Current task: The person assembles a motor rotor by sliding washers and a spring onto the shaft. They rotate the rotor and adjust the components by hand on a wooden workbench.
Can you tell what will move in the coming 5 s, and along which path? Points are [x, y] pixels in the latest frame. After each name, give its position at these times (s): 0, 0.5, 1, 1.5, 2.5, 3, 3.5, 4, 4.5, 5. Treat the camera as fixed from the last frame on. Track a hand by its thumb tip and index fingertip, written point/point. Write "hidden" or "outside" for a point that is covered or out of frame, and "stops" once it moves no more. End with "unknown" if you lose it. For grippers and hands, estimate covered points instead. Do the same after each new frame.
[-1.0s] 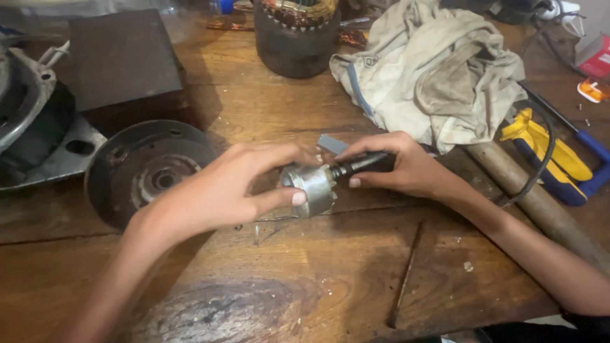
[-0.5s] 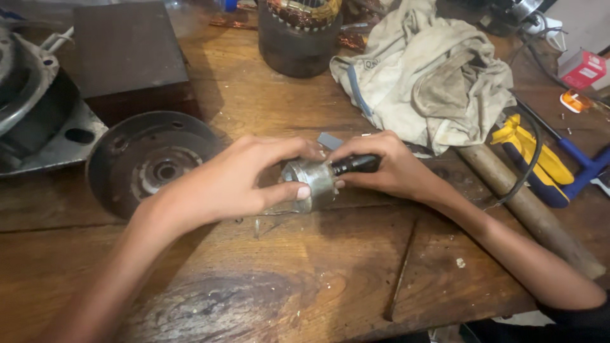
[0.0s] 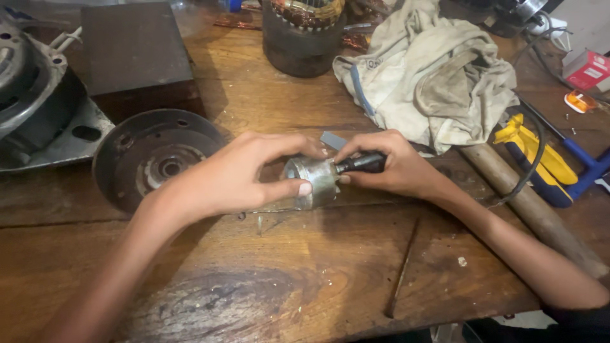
metal motor rotor with shaft: [314, 182] [314, 182] [319, 184] [308, 187] [314, 170] [314, 165] [325, 165] [321, 157] [323, 167] [320, 174]
left hand: [309, 191]/[327, 160] [308, 192]/[326, 161] [309, 192]/[323, 166] [297, 194]/[316, 164] [317, 203]/[309, 141] [317, 200]/[312, 146] [329, 204]/[322, 144] [321, 183]/[312, 154] [330, 183]/[324, 156] [329, 193]/[320, 164]
right hand: [345, 179]/[337, 162] [355, 180]/[342, 151] [364, 177]/[353, 160] [352, 180]/[341, 161] [355, 168]/[345, 156] [356, 173]/[347, 150] [356, 168]/[348, 156] [351, 160]/[342, 144] [359, 183]/[350, 155] [421, 111]/[422, 78]

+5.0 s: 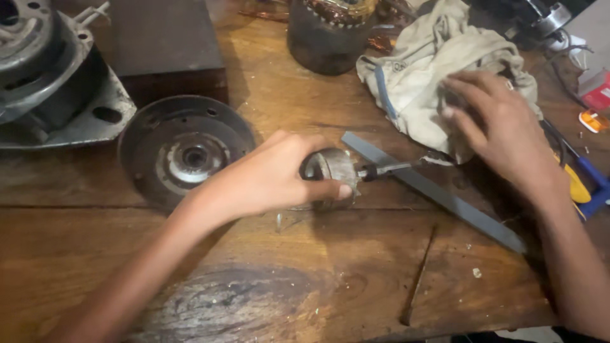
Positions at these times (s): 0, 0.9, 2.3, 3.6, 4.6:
left hand: [344, 194]/[334, 164] [353, 187]/[333, 140] [351, 190]/[324, 161] [346, 198]/[318, 167] [352, 199]/[324, 161]
right hand: [439, 118]/[443, 85] [598, 53]/[492, 48] [442, 124]/[422, 107] [415, 200]/[412, 187] [419, 174]/[409, 158]

